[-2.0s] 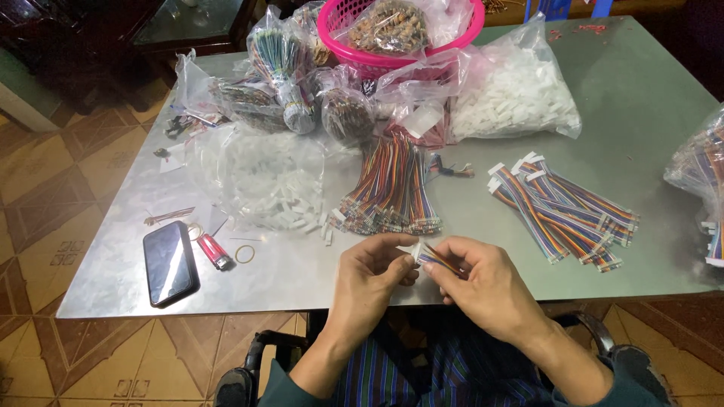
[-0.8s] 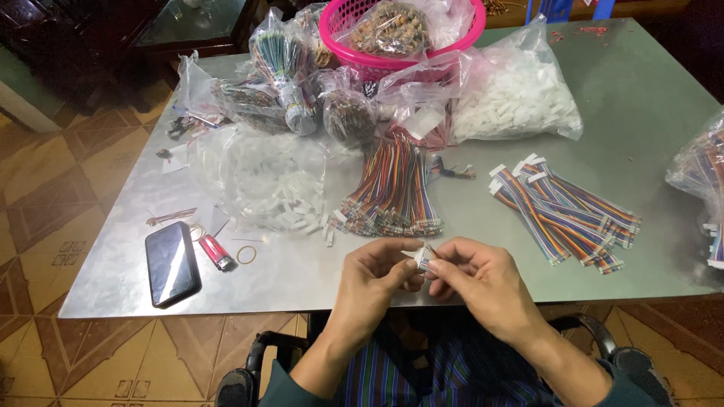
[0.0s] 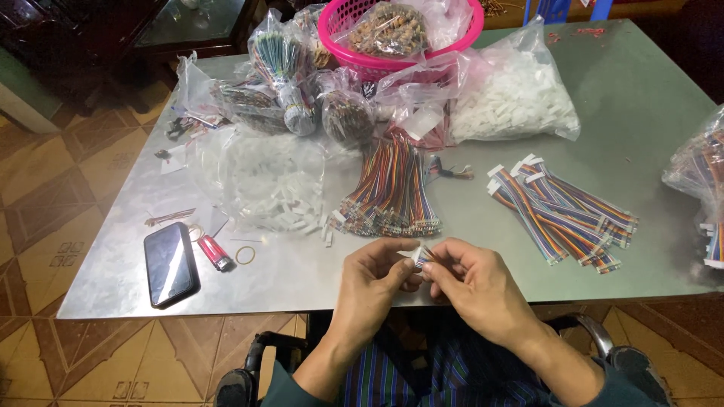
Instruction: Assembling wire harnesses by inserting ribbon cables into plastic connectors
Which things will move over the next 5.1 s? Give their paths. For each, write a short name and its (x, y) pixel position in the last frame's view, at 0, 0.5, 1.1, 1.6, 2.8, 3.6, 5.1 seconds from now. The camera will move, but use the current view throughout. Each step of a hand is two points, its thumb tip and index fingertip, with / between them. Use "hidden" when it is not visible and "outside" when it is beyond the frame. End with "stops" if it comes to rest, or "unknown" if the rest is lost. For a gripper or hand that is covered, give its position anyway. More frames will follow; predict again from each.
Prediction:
rainbow ribbon cable: (436, 262) (427, 261) (426, 261) (453, 295) (423, 261) (454, 305) (468, 322)
white plastic connector: (416, 256) (415, 255) (415, 257) (411, 254) (415, 195) (418, 242) (419, 256)
left hand: (414, 259)/(420, 247) (416, 253)/(417, 268) (411, 253)/(411, 271) (409, 248)/(401, 273) (439, 305)/(423, 320) (441, 290)/(411, 255) (417, 258)/(422, 248)
right hand: (425, 266)/(424, 276) (421, 269)/(420, 279) (422, 268)/(422, 281) (416, 262)/(423, 281) (427, 293)/(430, 301) (438, 256)/(444, 265) (439, 262)/(438, 271)

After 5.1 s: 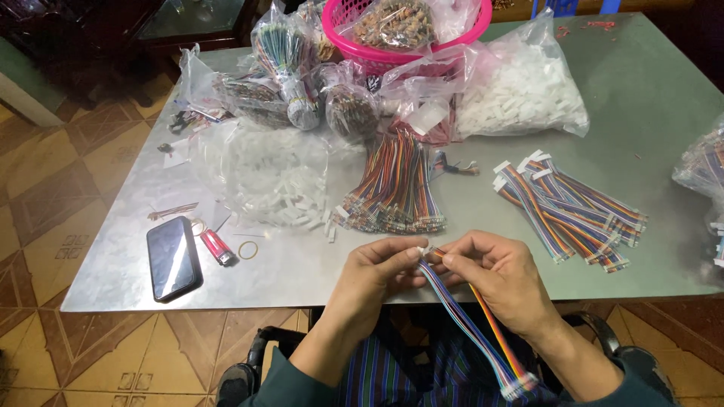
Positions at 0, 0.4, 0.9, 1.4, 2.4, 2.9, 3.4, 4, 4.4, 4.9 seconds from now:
rainbow ribbon cable: (473, 319) (473, 319) (478, 321) (468, 307) (542, 226) stops
white plastic connector: (423, 252) (421, 254) (427, 256) (426, 253) (498, 185) stops
rainbow ribbon cable: hidden hidden hidden hidden hidden (440, 175) (490, 160) (433, 212) (433, 233) (440, 238)
left hand: (421, 253)/(426, 244) (419, 253)/(425, 245) (426, 257)/(428, 249) (426, 262)/(427, 248) (424, 250)/(423, 242) (423, 250)/(423, 243) (440, 253)/(436, 223) (441, 249)/(457, 244) (431, 280)/(430, 267) (435, 290)/(428, 257)
right hand: (444, 258)/(442, 267) (438, 262)/(437, 275) (441, 262)/(445, 275) (441, 259)/(434, 268) (470, 204)/(476, 205) (455, 188)/(455, 193) (499, 155)/(516, 150) (460, 263)/(458, 238) (449, 273)/(450, 266) (436, 282)/(437, 291)

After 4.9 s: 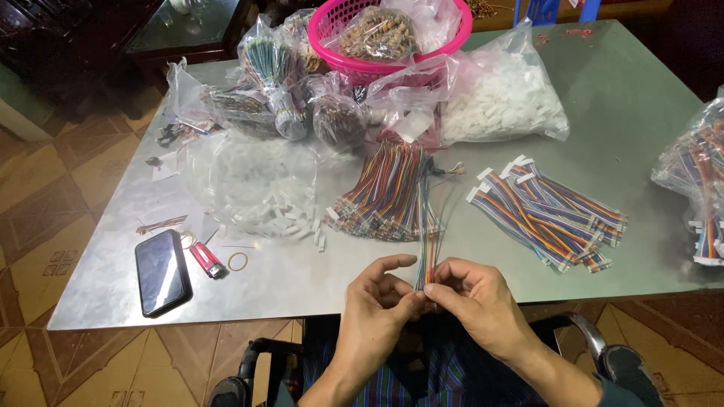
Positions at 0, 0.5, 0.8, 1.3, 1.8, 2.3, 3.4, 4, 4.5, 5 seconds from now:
rainbow ribbon cable: (428, 243) (438, 254) (441, 261) (444, 280) (445, 321) (436, 342) (458, 303) (454, 289) (443, 283) (432, 276)
white plastic connector: (321, 243) (321, 243) (321, 243) (321, 243) (321, 243) (321, 243) (315, 249) (384, 249) (404, 255) (409, 260)
left hand: (424, 294)/(417, 262) (426, 303)/(410, 246) (427, 312)/(414, 246) (426, 334)/(418, 265) (414, 313)/(412, 284) (429, 282)/(425, 288) (334, 251)/(314, 245) (383, 250)/(387, 252) (403, 255)/(408, 249) (407, 260)/(412, 253)
right hand: (426, 287)/(427, 295) (416, 290)/(409, 283) (417, 294)/(412, 290) (433, 274)/(434, 271) (427, 280)/(440, 286) (417, 298)/(417, 307) (418, 274)/(423, 282) (422, 271)/(423, 277) (421, 274)/(428, 284) (424, 272)/(439, 289)

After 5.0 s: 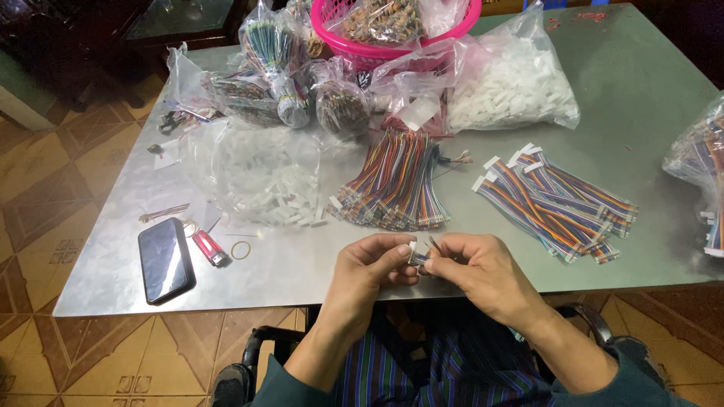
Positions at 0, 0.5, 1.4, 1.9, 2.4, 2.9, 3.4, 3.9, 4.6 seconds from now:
rainbow ribbon cable: (436, 266) (434, 260) (435, 259) (434, 256) (433, 255) (430, 254) (427, 256) (422, 258) (416, 240)
white plastic connector: (412, 250) (409, 249) (411, 251) (413, 251) (412, 251) (413, 250) (413, 251) (412, 250) (399, 177)
left hand: (410, 249)/(415, 242) (409, 247)/(414, 241) (412, 257)/(414, 242) (412, 255)/(415, 243) (408, 256)/(415, 244) (413, 248)/(416, 263) (409, 248)/(412, 265) (409, 245)/(410, 263) (433, 289)/(420, 304)
right hand: (427, 262)/(442, 279) (424, 261)/(434, 279) (424, 259)/(421, 277) (424, 265)/(427, 280) (422, 258)/(434, 277) (421, 262)/(418, 269) (418, 258)/(419, 271) (414, 263)/(418, 277) (422, 280)/(424, 284)

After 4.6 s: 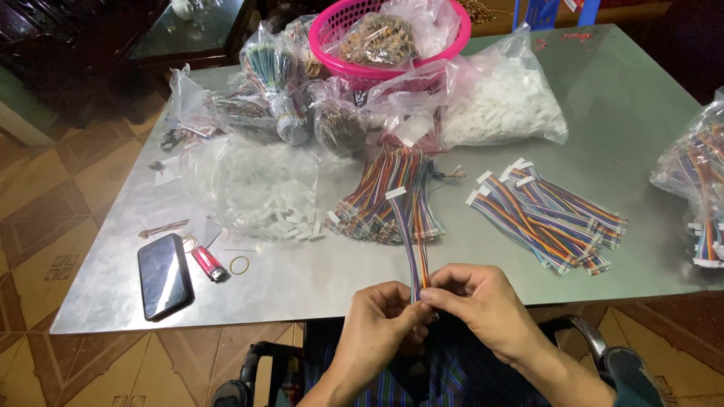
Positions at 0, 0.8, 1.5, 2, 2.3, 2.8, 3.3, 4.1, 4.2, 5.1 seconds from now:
rainbow ribbon cable: (414, 254) (437, 302) (455, 328) (468, 316) (468, 323) (466, 326) (463, 327) (460, 327) (462, 323) (433, 287)
white plastic connector: (396, 193) (427, 237) (412, 279) (411, 270) stops
left hand: (431, 302)/(419, 317) (451, 356)/(432, 360) (413, 267)/(414, 277) (409, 270)/(415, 265) (407, 265)/(412, 259) (408, 265)/(416, 261) (407, 265)/(415, 262) (417, 272)/(413, 265) stops
right hand: (420, 294)/(423, 298) (435, 261)/(440, 263) (418, 283)/(420, 292) (430, 269)/(429, 273) (429, 275)/(429, 283) (429, 275)/(428, 283) (426, 274)/(424, 282) (425, 278)/(424, 282) (428, 272)/(420, 274) (424, 273)/(423, 284)

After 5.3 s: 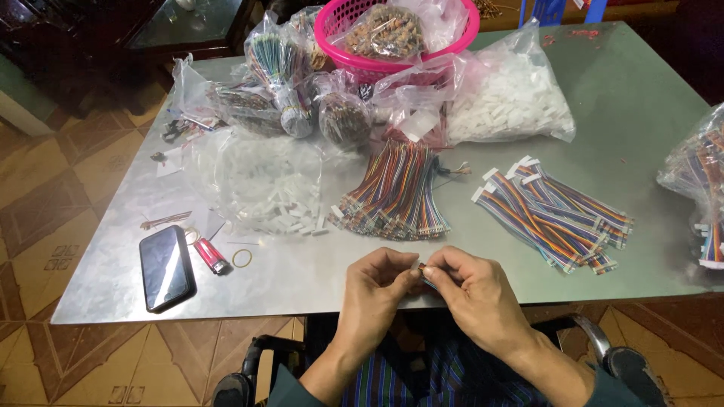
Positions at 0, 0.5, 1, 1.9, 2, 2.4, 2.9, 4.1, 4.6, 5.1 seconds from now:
rainbow ribbon cable: (432, 283) (455, 307) (449, 314) (471, 297) (483, 283) (484, 284) (480, 280) (529, 217) stops
white plastic connector: (416, 266) (408, 253) (407, 257) (425, 235) (446, 223) (452, 220) (447, 217) (479, 176) stops
rainbow ribbon cable: hidden hidden hidden hidden hidden hidden (406, 181) (419, 200) (409, 223) (421, 241)
left hand: (419, 271)/(417, 263) (415, 265)/(415, 245) (415, 269)/(418, 251) (404, 248)/(403, 258) (414, 246)/(406, 239) (403, 207)/(395, 209) (395, 191)/(391, 184) (409, 244)/(402, 228) (414, 271)/(412, 279) (419, 275)/(415, 287)
right hand: (425, 270)/(429, 284) (426, 264)/(423, 277) (424, 268)/(418, 282) (451, 285)/(463, 297) (465, 266)/(477, 282) (466, 263)/(476, 282) (463, 264)/(471, 281) (418, 232)/(421, 231) (440, 228)/(426, 251) (427, 272)/(424, 275)

